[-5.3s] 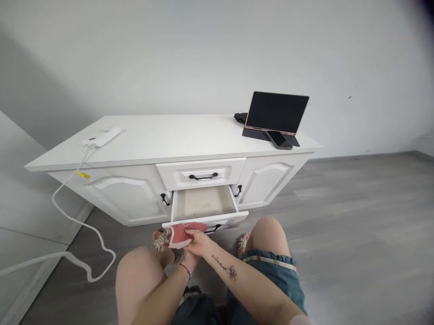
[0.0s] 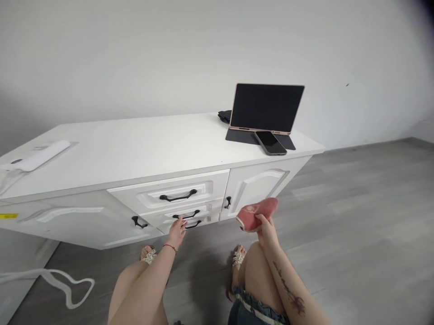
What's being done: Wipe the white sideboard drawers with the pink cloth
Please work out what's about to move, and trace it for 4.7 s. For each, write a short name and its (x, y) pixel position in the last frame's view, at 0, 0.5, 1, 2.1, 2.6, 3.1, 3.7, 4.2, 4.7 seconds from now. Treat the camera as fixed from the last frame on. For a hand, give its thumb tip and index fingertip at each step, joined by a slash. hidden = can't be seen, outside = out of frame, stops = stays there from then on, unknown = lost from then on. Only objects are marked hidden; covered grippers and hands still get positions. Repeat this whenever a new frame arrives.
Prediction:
pink patterned cloth: (256, 214) (220, 308) outside (199, 323) outside outside outside outside outside
left hand: (183, 216)/(182, 221) (212, 313)/(212, 287) outside outside/(183, 291) (179, 295)/(173, 267) unknown
right hand: (255, 214)/(257, 211) (227, 308)/(225, 294) outside unknown

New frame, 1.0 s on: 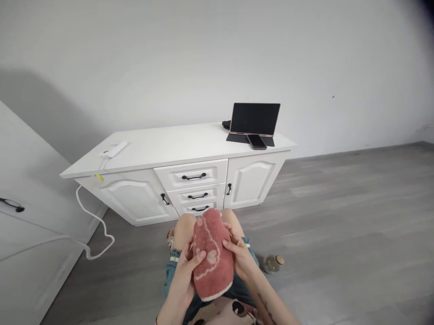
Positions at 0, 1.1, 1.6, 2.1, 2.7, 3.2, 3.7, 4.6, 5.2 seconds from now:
pink patterned cloth: (212, 254) (208, 226) (209, 223) (207, 224) (215, 225) (215, 227) (221, 226) (234, 222) (246, 212)
white drawer with black handle: (193, 175) (193, 175) (193, 175) (193, 175) (193, 175) (193, 175) (193, 175) (193, 174) (193, 191)
left hand: (205, 249)/(199, 235) (205, 223)/(199, 217) (199, 209)/(194, 206) unknown

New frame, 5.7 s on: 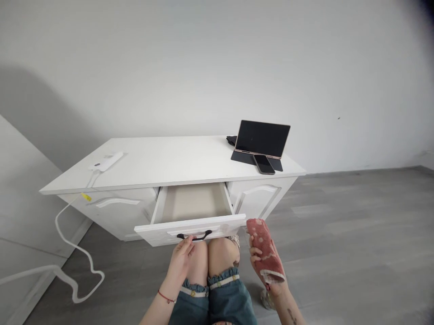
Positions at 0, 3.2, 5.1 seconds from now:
pink patterned cloth: (265, 250) hidden (207, 203)
white drawer with black handle: (192, 227) (182, 237) (187, 236)
left hand: (192, 237)/(190, 238) (187, 249)/(184, 256) (188, 249)/(183, 257)

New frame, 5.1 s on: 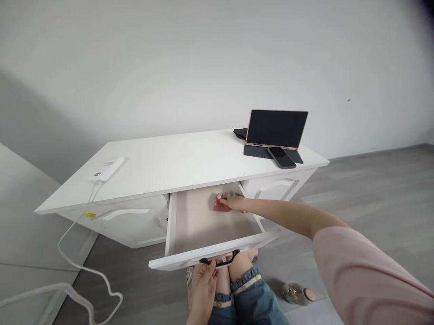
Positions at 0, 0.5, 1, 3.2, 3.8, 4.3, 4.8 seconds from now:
pink patterned cloth: (222, 204) (229, 210) (244, 224) (251, 234) (217, 243) (179, 252) (269, 232)
white drawer with black handle: (214, 251) (216, 252) (217, 256) (215, 241) stops
left hand: (214, 262)/(209, 271) (214, 263)/(211, 267) (216, 264)/(212, 265) (210, 246)/(209, 249) (208, 257)/(207, 258) (179, 287)/(175, 290) (211, 250)/(211, 248)

